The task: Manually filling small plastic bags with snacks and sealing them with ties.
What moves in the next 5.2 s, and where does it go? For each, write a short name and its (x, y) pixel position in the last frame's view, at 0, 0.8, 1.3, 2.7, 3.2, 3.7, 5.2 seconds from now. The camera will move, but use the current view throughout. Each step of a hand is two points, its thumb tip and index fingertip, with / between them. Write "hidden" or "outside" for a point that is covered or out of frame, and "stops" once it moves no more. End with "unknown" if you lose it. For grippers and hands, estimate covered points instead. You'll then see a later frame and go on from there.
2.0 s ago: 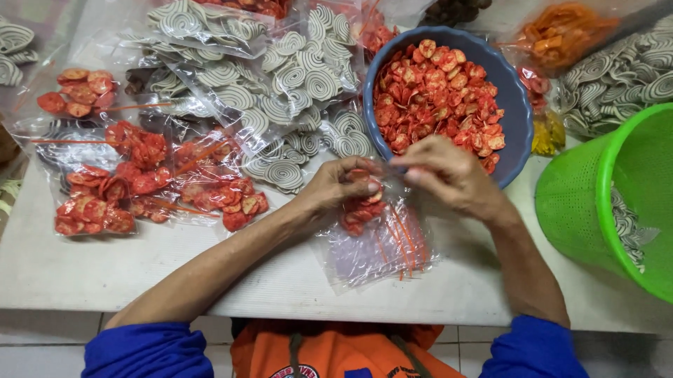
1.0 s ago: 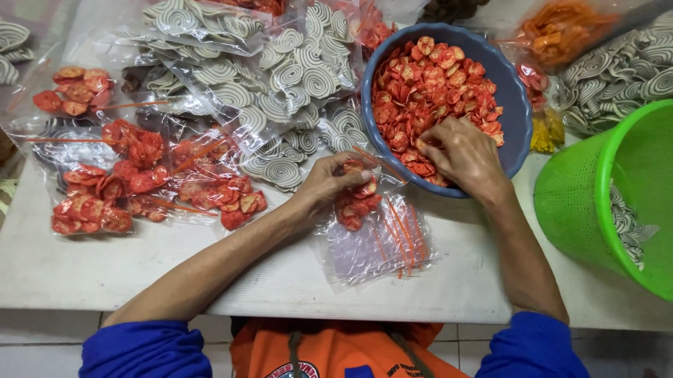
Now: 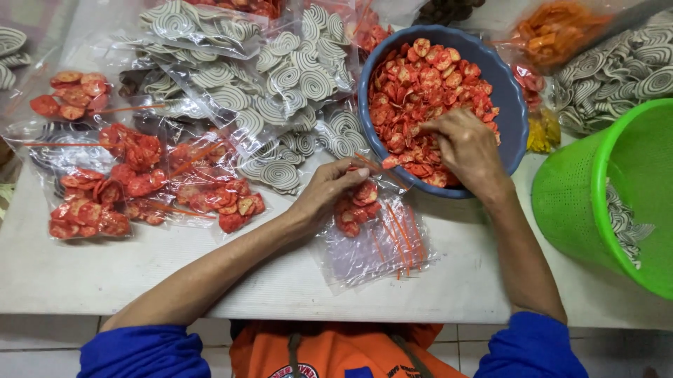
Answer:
small red chip: (390, 163) (390, 163) (390, 163) (388, 173) (380, 185) hidden hidden
right hand: (439, 135)/(426, 130) (412, 150)/(411, 145) (411, 155)/(407, 150) (399, 170)/(395, 169) (397, 181)/(391, 177) (393, 187)/(386, 177) (392, 200)/(372, 160)

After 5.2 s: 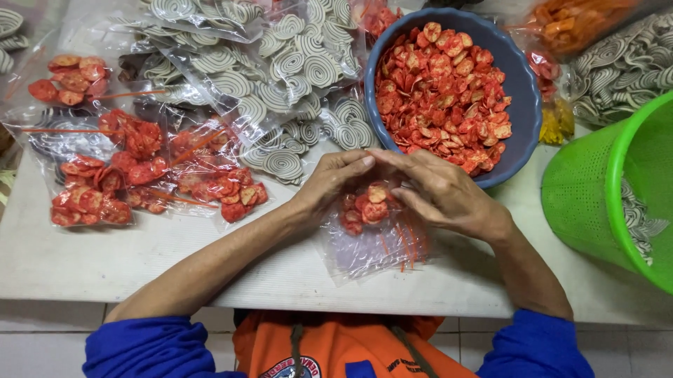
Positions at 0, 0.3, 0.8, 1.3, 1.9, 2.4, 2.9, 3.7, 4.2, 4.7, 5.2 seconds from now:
small clear zip bag of red chips: (366, 197) (367, 197) (375, 178) (377, 170) (379, 171) (380, 171) (379, 172) (379, 173) (377, 175) stops
left hand: (374, 156)/(381, 165) (372, 156)/(381, 166) (377, 179)/(384, 168) (373, 173)/(379, 160) (376, 175)/(381, 164) (378, 171)/(384, 164) (376, 171)/(382, 164) (377, 172)/(382, 164) (367, 155)/(381, 161) (361, 151)/(387, 167) (368, 155)/(388, 168)
right hand: (398, 191)/(378, 150) (397, 186)/(376, 155) (415, 160)/(403, 125) (448, 141)/(433, 136) (438, 133)/(425, 125) (418, 155)/(409, 143) (429, 140)/(419, 113) (434, 136)/(422, 130) (442, 133)/(438, 118) (428, 142)/(423, 130) (412, 150)/(405, 135)

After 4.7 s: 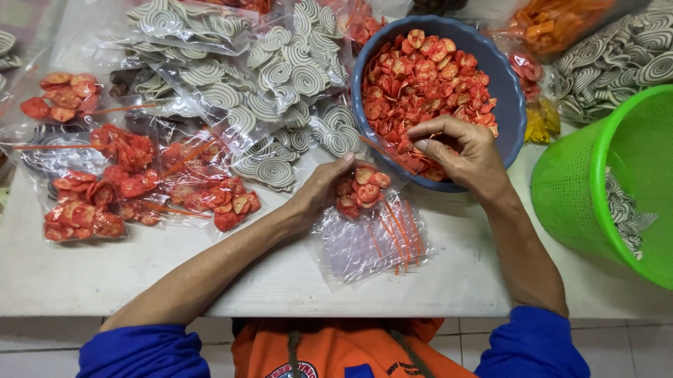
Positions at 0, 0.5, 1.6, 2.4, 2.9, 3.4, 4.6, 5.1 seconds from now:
left hand: (351, 155)/(377, 170) (357, 159)/(379, 171) (367, 172)/(382, 173) (372, 180)/(381, 175) (362, 169)/(374, 174) (364, 163)/(377, 161) (368, 157)/(372, 158) (363, 143)/(360, 143)
right hand: (415, 144)/(410, 132) (400, 152)/(393, 138) (418, 142)/(410, 128) (415, 135)/(413, 129) (393, 153)/(386, 138) (384, 162)/(376, 141) (385, 163)/(383, 117) (403, 150)/(383, 116)

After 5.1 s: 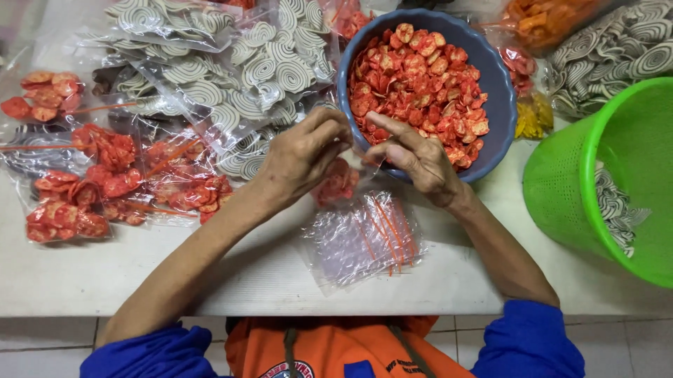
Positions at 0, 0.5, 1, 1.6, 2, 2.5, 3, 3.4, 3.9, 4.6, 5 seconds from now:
small clear zip bag of red chips: (343, 174) (350, 163) (358, 166) (359, 172) (360, 174) (360, 176) (361, 177) (361, 178) (364, 179) stops
left hand: (349, 142)/(345, 141) (358, 135)/(363, 137) (359, 145)/(363, 142) (361, 148)/(366, 148) (362, 148)/(367, 149) (364, 151)/(368, 149) (363, 152)/(368, 152) (365, 153)/(369, 151) (365, 157)/(370, 154) stops
right hand: (388, 149)/(368, 114) (396, 140)/(373, 108) (410, 134)/(396, 109) (426, 157)/(424, 146) (417, 151)/(414, 150) (419, 157)/(419, 151) (424, 132)/(423, 128) (431, 119)/(430, 112) (398, 151)/(399, 144) (405, 156)/(396, 151) (467, 146)/(465, 138)

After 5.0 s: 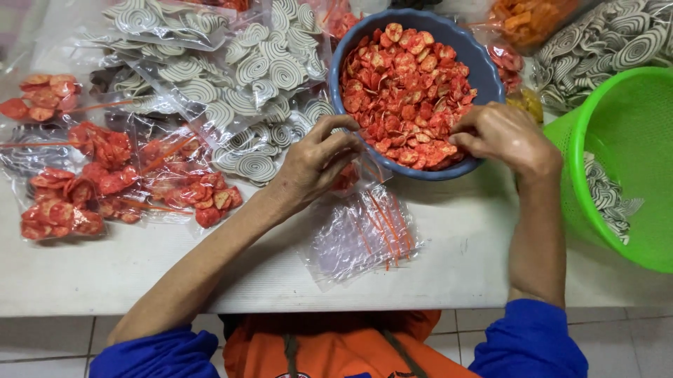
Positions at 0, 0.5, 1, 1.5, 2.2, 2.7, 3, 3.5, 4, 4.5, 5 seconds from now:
small clear zip bag of red chips: (355, 171) (355, 171) (355, 171) (356, 172) (362, 176) (361, 176) (361, 178) (358, 173) (354, 172) (358, 171) (358, 148)
red chip: hidden hidden hidden (395, 141) (382, 176) (372, 175) (368, 179) (366, 166) (369, 164) hidden hidden
left hand: (357, 151)/(358, 146) (352, 148)/(357, 145) (354, 148)/(359, 145) (356, 151)/(361, 149) (360, 158)/(362, 154) (359, 158)/(362, 154) (360, 158)/(364, 159) (352, 157)/(357, 154) (353, 146)/(356, 143) (358, 154)/(364, 146) (333, 128)/(335, 126)
right hand: (455, 140)/(453, 133) (439, 145)/(436, 138) (433, 123)/(432, 117) (408, 135)/(409, 132) (393, 168)/(403, 167) (384, 168)/(393, 168) (382, 171)/(389, 168) (373, 156)/(377, 156) (375, 158)/(378, 155) (368, 152)/(361, 151) (396, 125)/(390, 117)

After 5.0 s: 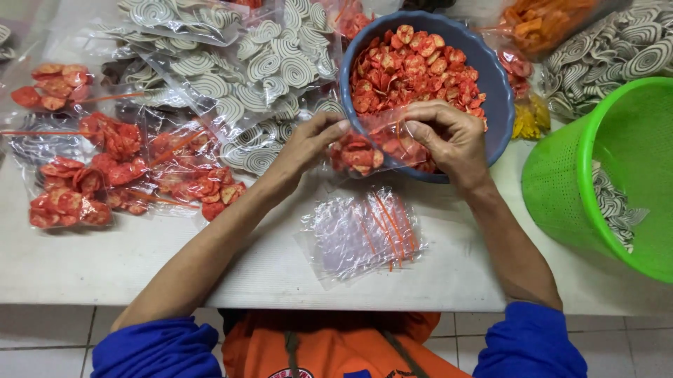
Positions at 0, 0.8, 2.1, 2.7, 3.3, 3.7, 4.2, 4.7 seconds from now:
small clear zip bag of red chips: (368, 147) (359, 166) (363, 168) (366, 171) (361, 164) (368, 159) (365, 137) (359, 146)
left hand: (344, 126)/(345, 124) (349, 162)/(347, 151) (359, 181)/(360, 166) (366, 190)/(368, 178) (367, 183)/(370, 167) (370, 179)/(370, 176) (376, 170)/(369, 165) (382, 179)/(378, 159)
right hand: (408, 125)/(402, 116) (387, 137)/(387, 134) (380, 149)/(381, 146) (384, 138)/(374, 141) (375, 154)/(371, 146) (382, 154)/(379, 125) (381, 163)/(383, 110) (379, 156)/(377, 117)

